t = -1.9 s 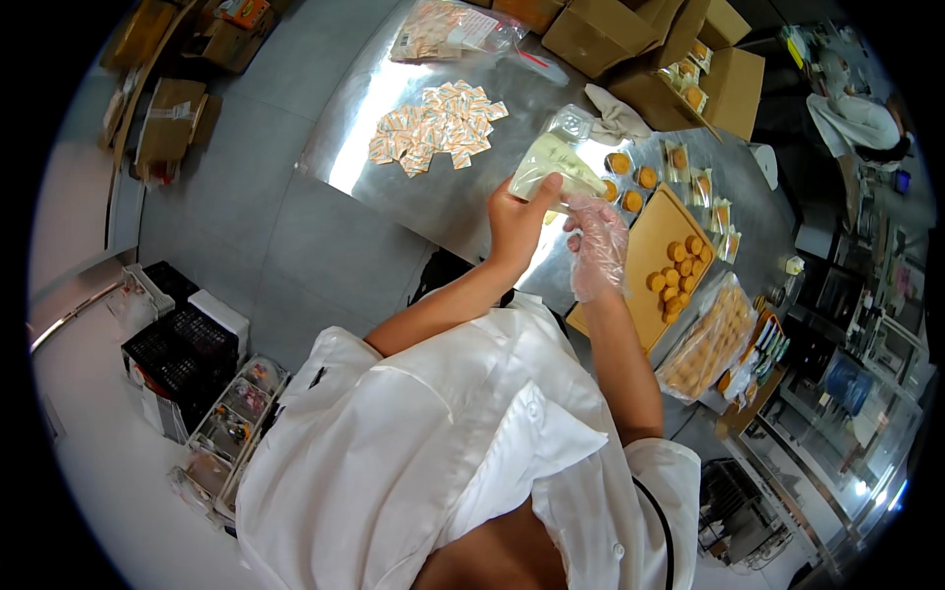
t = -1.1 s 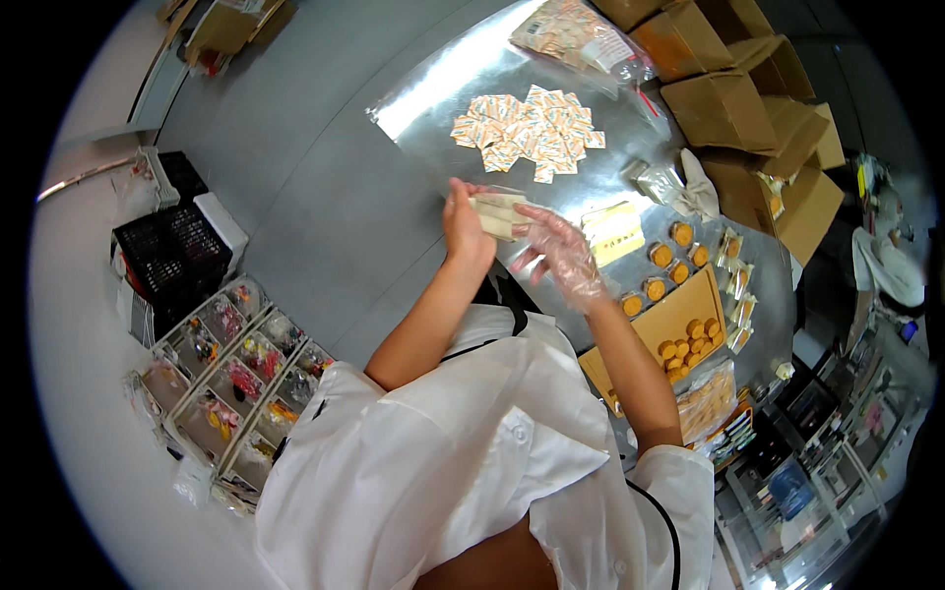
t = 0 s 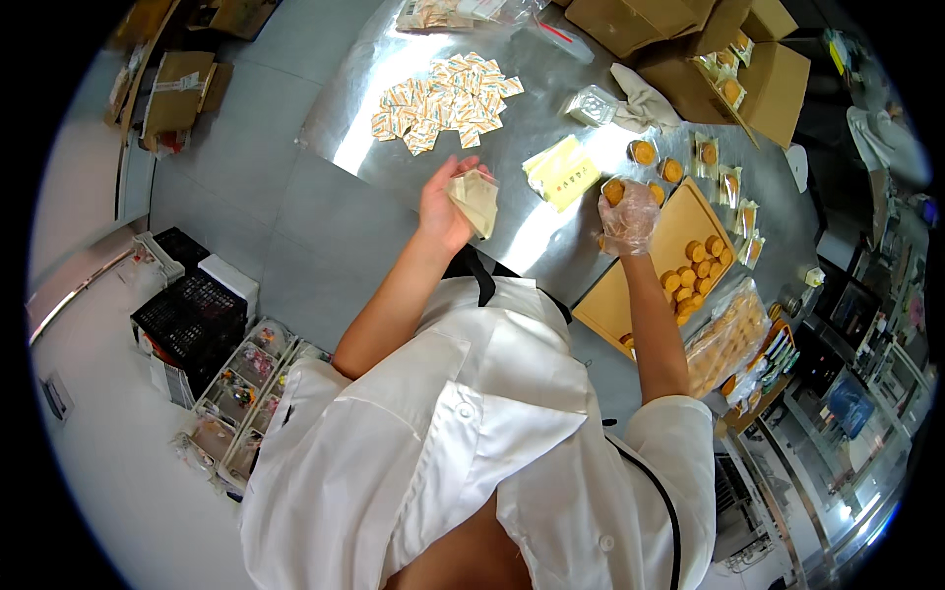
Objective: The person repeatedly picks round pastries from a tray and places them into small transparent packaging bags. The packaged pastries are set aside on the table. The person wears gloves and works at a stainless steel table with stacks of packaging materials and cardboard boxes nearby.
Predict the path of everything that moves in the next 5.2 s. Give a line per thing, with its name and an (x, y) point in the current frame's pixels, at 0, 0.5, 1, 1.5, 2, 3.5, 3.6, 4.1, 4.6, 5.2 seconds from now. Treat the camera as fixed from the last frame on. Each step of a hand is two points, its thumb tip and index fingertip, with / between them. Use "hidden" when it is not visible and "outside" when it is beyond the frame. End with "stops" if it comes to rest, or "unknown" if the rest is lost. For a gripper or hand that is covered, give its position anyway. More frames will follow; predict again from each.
pale yellow translucent packaging bag: (474, 201) (559, 190) (570, 200) (570, 204) (572, 198) (590, 170) (596, 173) (623, 212) (638, 262) (546, 222)
round golden pastry in a clear cup: (614, 192) (584, 257) (594, 282) (587, 282) (604, 254) (593, 239) (596, 236) (608, 251) (623, 264) (542, 224)
left hand: (450, 160)/(472, 161) (529, 137)/(557, 134) (537, 138)/(570, 137) (540, 138)/(571, 136) (538, 136)/(571, 125) (582, 167)/(601, 168) (586, 175)/(604, 176) (579, 202)/(598, 197) (573, 252)/(619, 213) (509, 162)/(541, 165)
right hand: (605, 200)/(623, 182) (569, 279)/(599, 234) (577, 299)/(620, 241) (569, 300)/(616, 238) (583, 266)/(642, 220) (583, 253)/(624, 202) (586, 253)/(624, 205) (588, 265)/(656, 217) (632, 278)/(648, 253) (582, 243)/(577, 229)

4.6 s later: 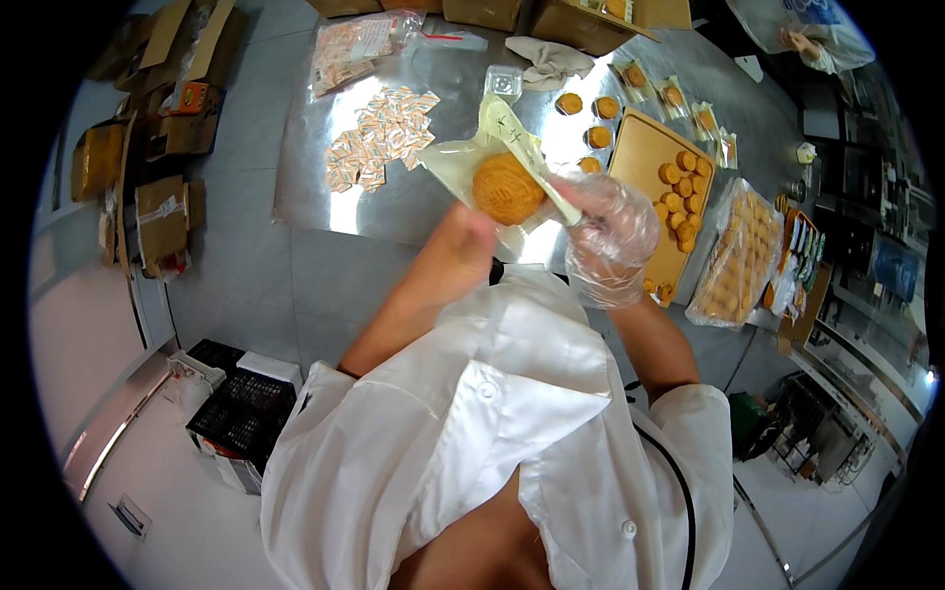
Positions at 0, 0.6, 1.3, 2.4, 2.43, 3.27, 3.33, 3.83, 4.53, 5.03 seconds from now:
pale yellow translucent packaging bag: (499, 174) (471, 194) (386, 247) (447, 185) (461, 181) (729, 143) stops
round golden pastry in a clear cup: (506, 187) (469, 200) (379, 247) (437, 186) (451, 181) (729, 143) stops
pale yellow translucent packaging bag: hidden hidden hidden hidden hidden (510, 154) (510, 154) (513, 152) (507, 166) (491, 157)
left hand: (457, 198)/(516, 154) (433, 163)/(465, 153) (357, 242)/(383, 231) (410, 171)/(454, 163) (419, 166)/(465, 160) (493, 167)/(479, 162) (497, 159)/(482, 149) (492, 146)/(483, 141) (496, 163)/(492, 158) (483, 148)/(483, 154)
right hand: (559, 206)/(548, 173) (523, 202)/(510, 191) (414, 195)/(422, 189) (490, 219)/(468, 204) (494, 220)/(476, 203) (726, 155)/(722, 155) (723, 159)/(718, 158) (643, 186)/(644, 181) (542, 157)/(548, 157) (534, 199)/(535, 191)

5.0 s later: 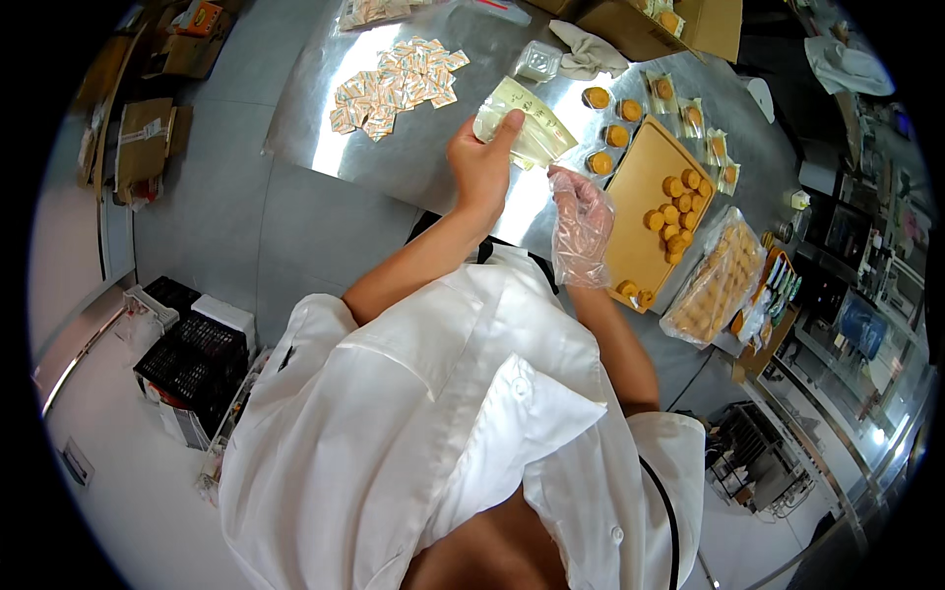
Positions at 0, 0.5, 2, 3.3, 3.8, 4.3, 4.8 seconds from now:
pale yellow translucent packaging bag: (526, 125) (566, 146) (508, 159) (545, 135) (489, 188) (416, 205) (419, 179)
round golden pastry in a clear cup: hidden hidden (565, 198) (555, 161) (486, 182) (407, 203) (410, 178)
left hand: (522, 115)/(517, 120) (539, 137)/(521, 110) (472, 109)/(501, 123) (546, 109)/(575, 113) (463, 143)/(500, 143) (377, 177)/(400, 171) (350, 175)/(387, 159)
right hand: (558, 178)/(558, 171) (574, 166)/(571, 160) (565, 211)/(582, 183) (558, 185)/(588, 139) (505, 191)/(508, 173) (440, 92)/(453, 79) (453, 85)/(449, 79)

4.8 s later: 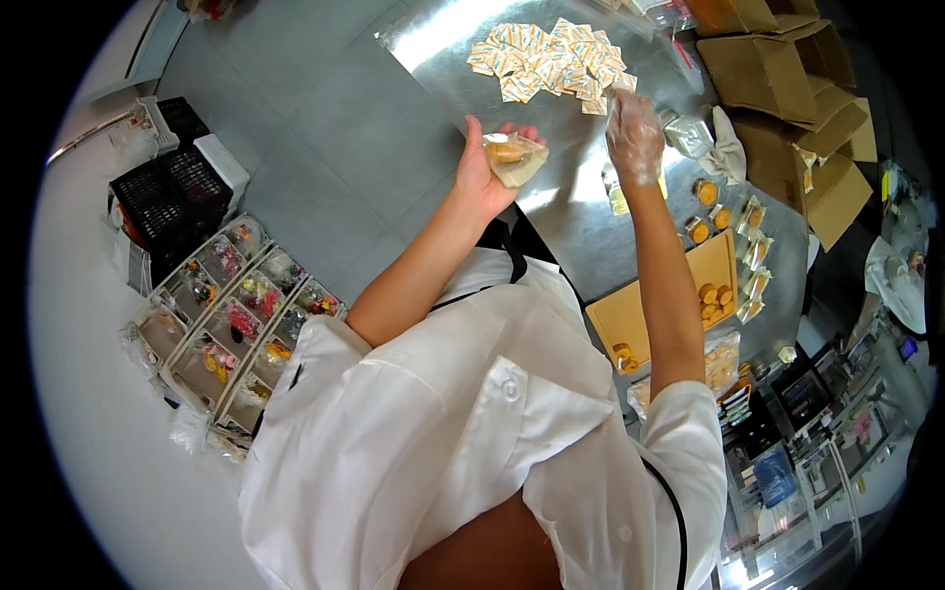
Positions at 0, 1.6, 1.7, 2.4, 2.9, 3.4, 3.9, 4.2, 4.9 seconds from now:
pale yellow translucent packaging bag: (514, 158) (779, 237) stops
round golden pastry in a clear cup: (506, 152) (781, 237) stops
pale yellow translucent packaging bag: hidden (631, 175) (631, 175) (641, 183) (644, 211) (671, 201) (691, 242) (692, 236) (700, 227)
left hand: (464, 121)/(508, 128) (578, 195)/(567, 188) (591, 189)/(581, 175) (638, 153)/(634, 150) (656, 207)/(656, 202) (676, 199)/(670, 190) (696, 250)/(687, 231) (699, 237)/(694, 228) (703, 219)/(705, 190)
right hand: (616, 107)/(615, 98) (763, 248)/(763, 245) (762, 253)/(763, 251) (653, 255)/(652, 252) (661, 229)/(658, 230) (668, 263)/(667, 251) (695, 277)/(692, 272) (689, 271)/(682, 274) (703, 271)/(693, 258)

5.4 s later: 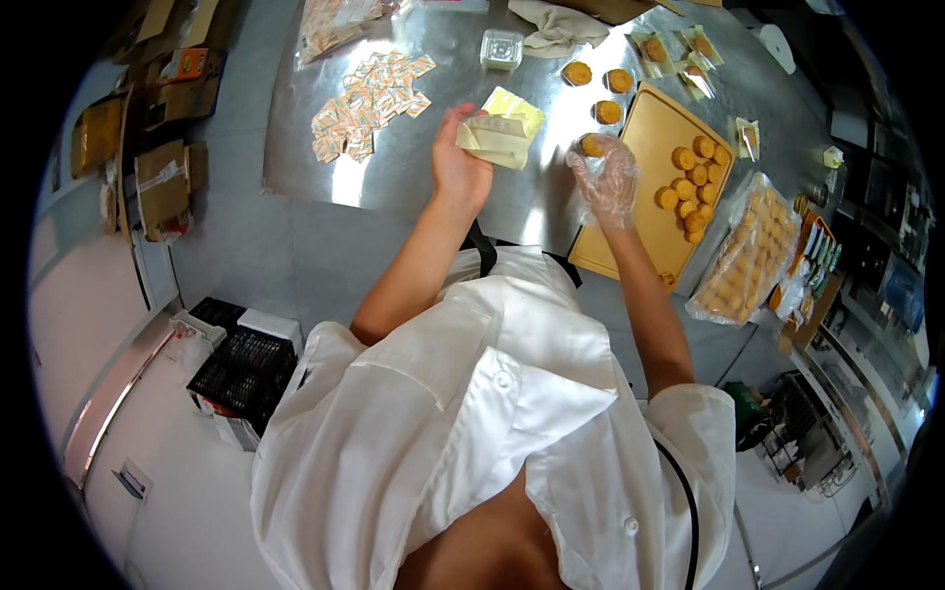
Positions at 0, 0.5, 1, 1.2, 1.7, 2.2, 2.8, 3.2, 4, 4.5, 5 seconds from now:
pale yellow translucent packaging bag: (495, 140) (495, 141) (517, 130) (513, 135) (507, 139) (450, 163) (334, 214) (335, 199) (428, 141) (599, 153) (725, 113)
round golden pastry in a clear cup: (592, 145) (574, 172) (572, 176) (561, 170) (512, 144) (451, 157) (333, 213) (332, 199) (421, 139) (595, 147) (727, 112)
left hand: (448, 112)/(469, 108) (459, 106)/(488, 93) (476, 88)/(517, 61) (473, 89)/(520, 58) (473, 88)/(523, 76) (401, 133)/(456, 113) (297, 224)/(327, 194) (297, 209)/(327, 179) (378, 127)/(438, 106) (563, 126)/(586, 123) (508, 146)/(499, 138)
right hand: (579, 160)/(595, 140) (565, 190)/(582, 158) (563, 207)/(589, 154) (558, 195)/(593, 138) (532, 181)/(545, 125) (469, 172)/(470, 139) (375, 121)/(380, 107) (379, 116)/(392, 107) (466, 186)/(434, 168) (631, 163)/(616, 174) (729, 127)/(729, 128)

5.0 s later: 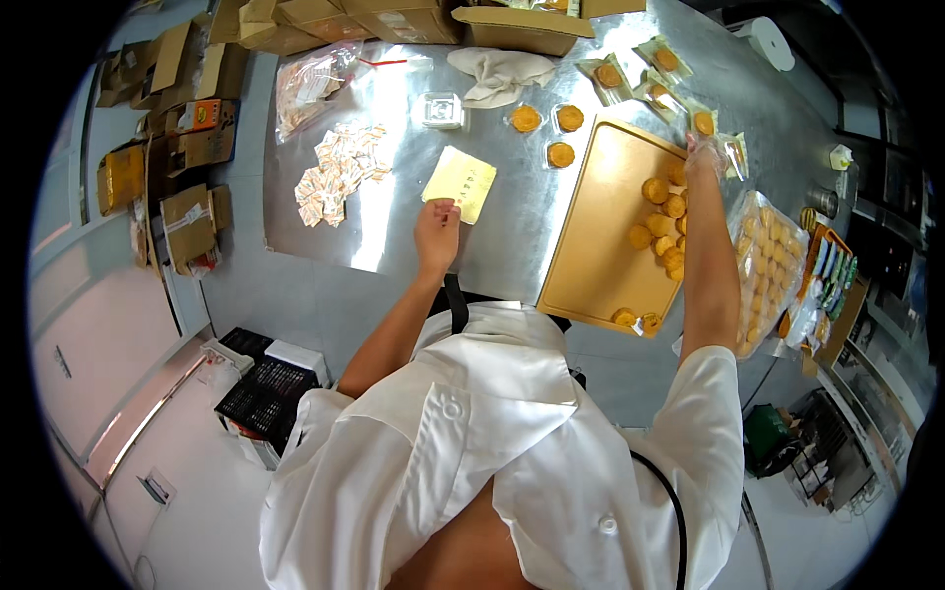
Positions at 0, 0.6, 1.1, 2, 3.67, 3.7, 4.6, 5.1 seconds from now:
pale yellow translucent packaging bag: (461, 183) (467, 187) (447, 225) (410, 203) (402, 212) (399, 213) (400, 220) (377, 237)
round golden pastry in a clear cup: (560, 153) (560, 153) (560, 153) (560, 153) (560, 153) (560, 153) (425, 272) (396, 266)
left hand: (461, 206)/(455, 198) (436, 179)/(431, 179) (439, 224)/(445, 215) (397, 200)/(401, 195) (369, 195)/(381, 188) (365, 196)/(379, 189) (352, 199)/(380, 173) (332, 210)/(359, 175)
right hand: (710, 139)/(711, 140) (580, 197)/(584, 200) (461, 218)/(474, 220) (458, 238)/(461, 227) (484, 212)/(484, 188) (501, 194)/(513, 174) (434, 297)/(429, 251) (416, 286)/(402, 241)

